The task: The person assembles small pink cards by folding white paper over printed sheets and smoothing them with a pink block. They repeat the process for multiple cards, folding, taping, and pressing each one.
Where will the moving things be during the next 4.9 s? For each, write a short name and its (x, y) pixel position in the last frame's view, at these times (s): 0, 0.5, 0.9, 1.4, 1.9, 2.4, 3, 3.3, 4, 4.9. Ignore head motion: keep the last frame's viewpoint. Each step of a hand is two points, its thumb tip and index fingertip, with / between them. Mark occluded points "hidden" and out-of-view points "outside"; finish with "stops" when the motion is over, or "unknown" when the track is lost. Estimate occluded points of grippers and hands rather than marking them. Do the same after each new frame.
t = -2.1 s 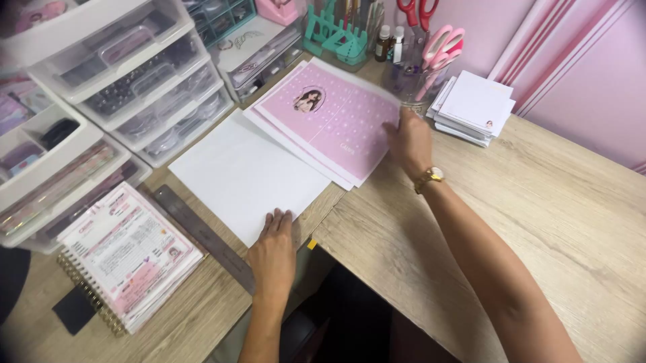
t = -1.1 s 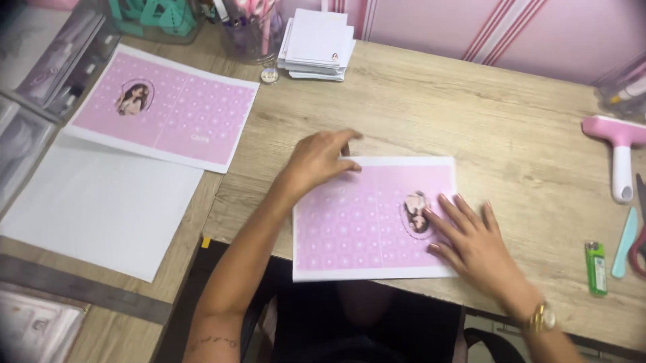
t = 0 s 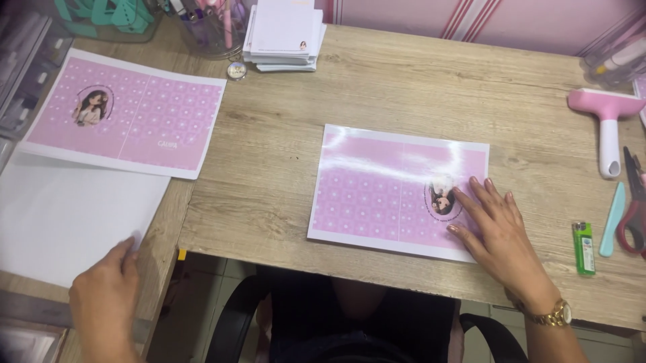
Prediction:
white-backed laminating sheet: (81, 217) (61, 231) (224, 215) (292, 241) (367, 255) (385, 246) (394, 254) (370, 265) (413, 262) (412, 242)
left hand: (131, 255)/(132, 239) (113, 263)/(94, 263) (311, 263)/(318, 240) (379, 189)/(399, 176) (399, 187)/(420, 165) (406, 179)/(430, 162) (407, 190)/(431, 171) (404, 194)/(410, 198) (397, 184)/(398, 186) (351, 177)/(352, 190)
right hand: (451, 233)/(454, 190) (417, 243)/(411, 202) (352, 226)/(348, 179) (396, 230)/(387, 206) (411, 222)/(402, 197) (421, 217)/(412, 192) (427, 221)/(419, 191) (433, 215)/(416, 205) (437, 208)/(415, 185) (498, 209)/(497, 199)

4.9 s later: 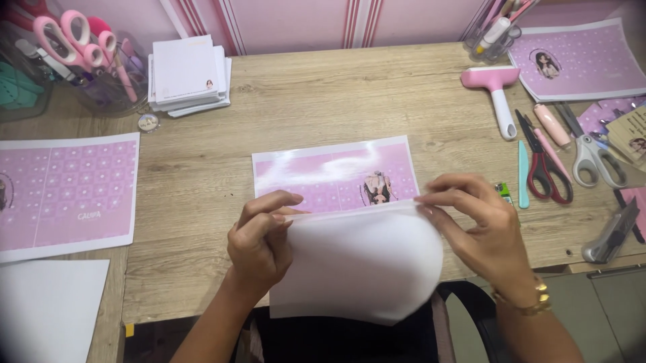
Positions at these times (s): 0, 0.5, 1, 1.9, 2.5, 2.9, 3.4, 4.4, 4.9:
white-backed laminating sheet: (353, 262) (346, 269) (339, 268) (329, 267) (375, 229) (333, 206) stops
left hand: (277, 216)/(282, 228) (320, 257)/(288, 171) (315, 229)/(281, 164) (318, 231)/(287, 171) (234, 189)/(226, 150) (262, 224)/(255, 181) (265, 224)/(263, 190) (273, 198)/(272, 184) (390, 199)/(398, 171)
right hand: (424, 208)/(419, 199) (430, 222)/(449, 215) (410, 243)/(447, 204) (416, 238)/(406, 194) (450, 209)/(452, 194) (405, 202)/(408, 192) (404, 205)/(408, 198) (399, 200)/(409, 196) (401, 196)/(409, 193)

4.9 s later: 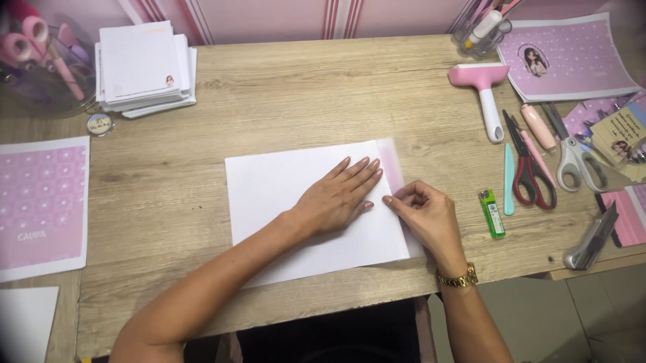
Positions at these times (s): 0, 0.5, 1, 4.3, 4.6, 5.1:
left hand: (374, 204)/(382, 173) (372, 209)/(389, 179) (378, 222)/(391, 193) (367, 309)/(413, 260) (395, 321)/(422, 261) (382, 201)/(386, 190)
right hand: (386, 202)/(394, 199) (395, 212)/(411, 196) (345, 167)/(337, 153) unknown

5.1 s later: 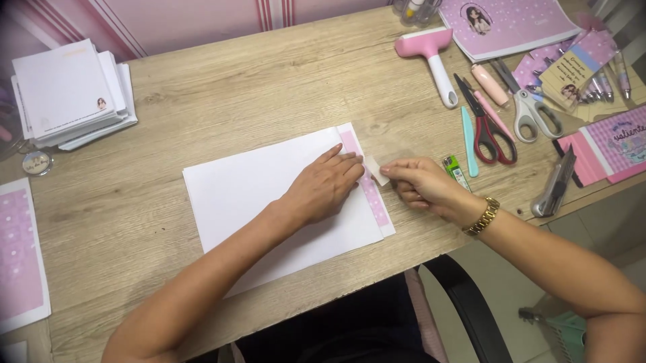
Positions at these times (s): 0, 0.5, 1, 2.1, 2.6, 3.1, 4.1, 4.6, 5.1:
white-backed laminating sheet: (278, 202) (278, 202) (278, 202) (278, 202) (278, 202) (278, 202) (278, 202) (283, 219) (277, 226)
pink gingham notepad: (618, 143) (618, 143) (618, 143) (618, 143) (644, 153) (586, 161) (389, 189) (393, 187) (396, 186)
small piece of masking tape: (376, 169) (375, 173) (385, 179) (385, 179) (385, 179) (385, 179) hidden hidden hidden
left hand: (357, 183)/(359, 171) (355, 180)/(363, 171) (346, 190)/(372, 179) (202, 187)/(186, 158) (203, 189)/(194, 159) (230, 165)/(229, 144) (200, 194)/(185, 174) (190, 186)/(189, 171) (192, 185)/(196, 163)
right hand: (386, 171)/(380, 175) (384, 173)/(386, 179) (401, 182)/(385, 213) (458, 93)/(453, 86) (619, 148)/outside unknown

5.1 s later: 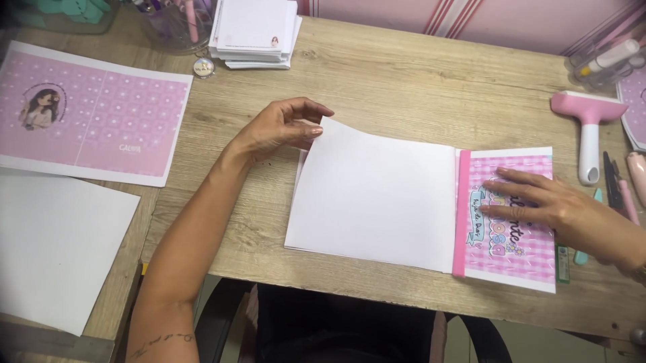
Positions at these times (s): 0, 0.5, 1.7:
white-backed laminating sheet: (373, 200) (380, 194) (428, 203)
left hand: (321, 132)/(329, 116) (340, 125)/(350, 135) (405, 156)/(431, 96)
right hand: (542, 215)/(482, 210) (534, 215)/(484, 206) (423, 210)/(406, 206)

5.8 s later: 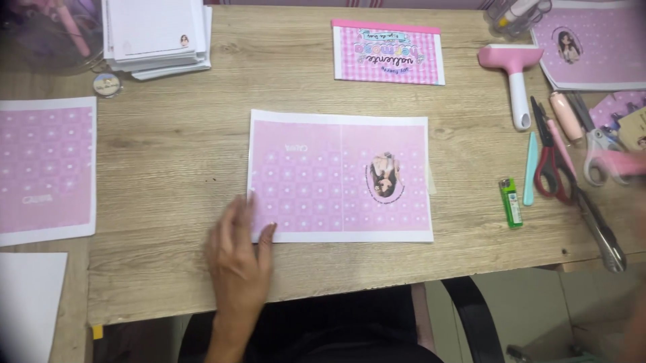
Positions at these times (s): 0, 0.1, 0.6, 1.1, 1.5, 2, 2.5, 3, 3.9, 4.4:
pink printed cover sheet: (341, 177) (340, 180) (329, 185) stops
pink squeegee block: hidden (502, 169) (438, 153) (408, 149) (344, 146) (378, 145) (258, 148) (415, 164) (377, 169) (373, 186)
left hand: (273, 227)/(255, 196) (265, 222)/(241, 188) (256, 233)/(257, 204) (351, 293)/(360, 229) (328, 279)/(356, 230) (334, 279)/(356, 230) (331, 280)/(353, 230) (322, 276)/(347, 233) (327, 258)/(335, 239) (327, 259)/(335, 240)

